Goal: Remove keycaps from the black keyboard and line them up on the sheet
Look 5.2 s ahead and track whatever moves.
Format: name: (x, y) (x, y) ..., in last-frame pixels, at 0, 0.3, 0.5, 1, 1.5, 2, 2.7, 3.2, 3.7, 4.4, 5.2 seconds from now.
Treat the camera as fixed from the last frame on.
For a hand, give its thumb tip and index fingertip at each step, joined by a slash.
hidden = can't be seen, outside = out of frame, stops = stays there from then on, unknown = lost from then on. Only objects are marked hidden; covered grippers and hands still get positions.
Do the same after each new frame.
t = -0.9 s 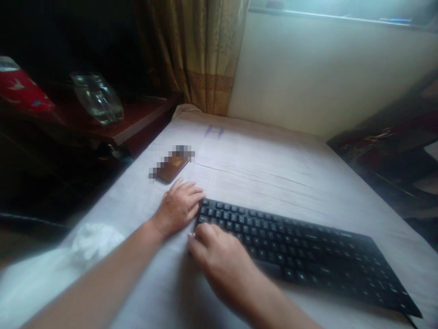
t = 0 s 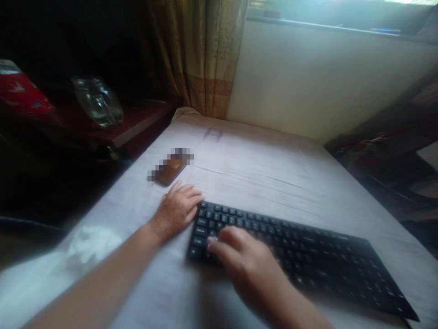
small pinkish-white wipe: (211, 240) (210, 233) (213, 244) (221, 233) (232, 240) (231, 240) (213, 238) (204, 244) (231, 249) (264, 258) (289, 262)
right hand: (219, 248)/(211, 248) (217, 241)/(208, 237) (218, 251)/(213, 253) (226, 241)/(218, 240) (236, 247)/(229, 245) (239, 247)/(233, 245) (219, 249)/(211, 246) (209, 254)/(203, 252) (237, 255)/(230, 259) (275, 266)/(266, 269) (299, 264)/(291, 273)

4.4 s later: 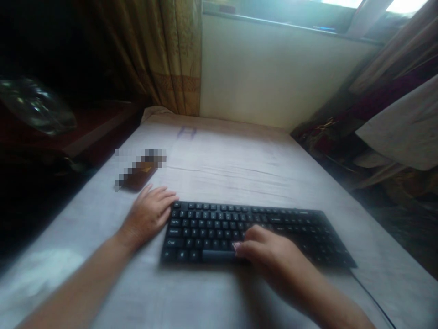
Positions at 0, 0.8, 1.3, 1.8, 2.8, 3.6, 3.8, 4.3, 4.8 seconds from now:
small pinkish-white wipe: (237, 246) (258, 245) (255, 245) (257, 232) (277, 248) (289, 236) (300, 228) (292, 228) (283, 212)
right hand: (246, 251)/(239, 256) (265, 244)/(260, 254) (263, 248)/(257, 254) (262, 235)/(254, 237) (283, 249)/(276, 255) (295, 238)/(289, 241) (303, 227)/(295, 223) (301, 237)/(291, 229) (284, 213)/(280, 215)

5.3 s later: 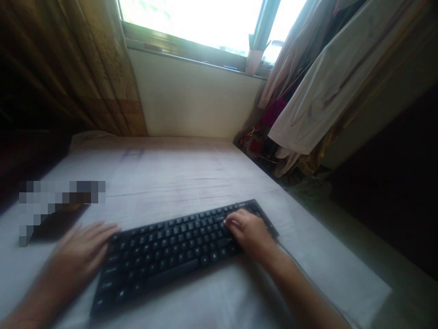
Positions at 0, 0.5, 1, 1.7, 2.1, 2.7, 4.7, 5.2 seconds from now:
small pinkish-white wipe: (227, 222) (229, 232) (214, 214) (210, 210) (229, 206) (227, 210) (253, 216) (259, 210)
right hand: (229, 222)/(226, 225) (238, 233)/(228, 233) (220, 215)/(212, 219) (215, 210)/(208, 216) (235, 206)/(227, 209) (234, 211)/(225, 214) (254, 217)/(251, 219) (261, 211)/(257, 214)

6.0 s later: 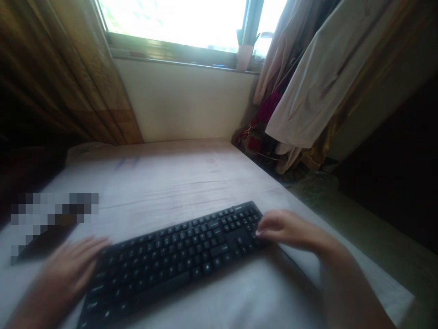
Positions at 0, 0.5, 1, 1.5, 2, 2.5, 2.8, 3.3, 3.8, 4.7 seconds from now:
small pinkish-white wipe: (259, 233) (239, 218) (246, 234) (230, 219) (236, 230) (230, 245) (214, 240) (225, 243) (213, 221) (208, 234)
right hand: (259, 234)/(258, 236) (242, 221)/(238, 224) (251, 235)/(245, 240) (233, 220)/(228, 222) (237, 233)/(233, 237) (240, 248)/(232, 255) (219, 243)/(214, 247) (232, 245)/(225, 251) (214, 225)/(215, 224) (210, 239)/(210, 241)

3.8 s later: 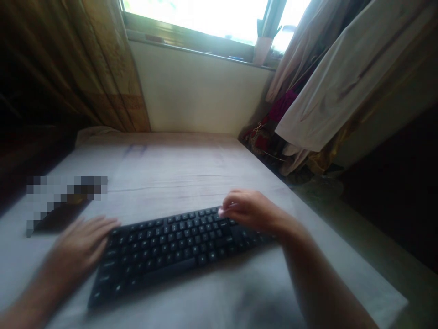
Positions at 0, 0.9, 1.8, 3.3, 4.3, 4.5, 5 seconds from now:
small pinkish-white wipe: (222, 212) (216, 224) (197, 230) (192, 231) (149, 246) (150, 253) (182, 245)
right hand: (223, 216)/(224, 215) (217, 229)/(217, 231) (202, 233)/(199, 235) (198, 233)/(192, 239) (156, 244)/(152, 250) (157, 251)/(150, 263) (190, 246)/(183, 255)

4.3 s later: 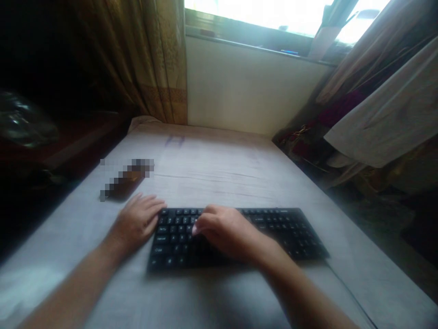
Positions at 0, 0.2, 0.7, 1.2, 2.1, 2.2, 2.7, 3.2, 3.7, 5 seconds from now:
small pinkish-white wipe: (195, 229) (194, 236) (222, 236) (161, 233) (160, 250) (169, 248) (205, 248) (234, 246) (201, 253) (185, 258)
right hand: (202, 229)/(197, 234) (201, 236)/(194, 245) (230, 238)/(223, 246) (168, 234)/(161, 239) (164, 254)/(159, 259) (171, 255)/(168, 260) (211, 250)/(201, 258) (240, 249)/(232, 256) (210, 255)/(202, 262) (192, 265)/(187, 275)

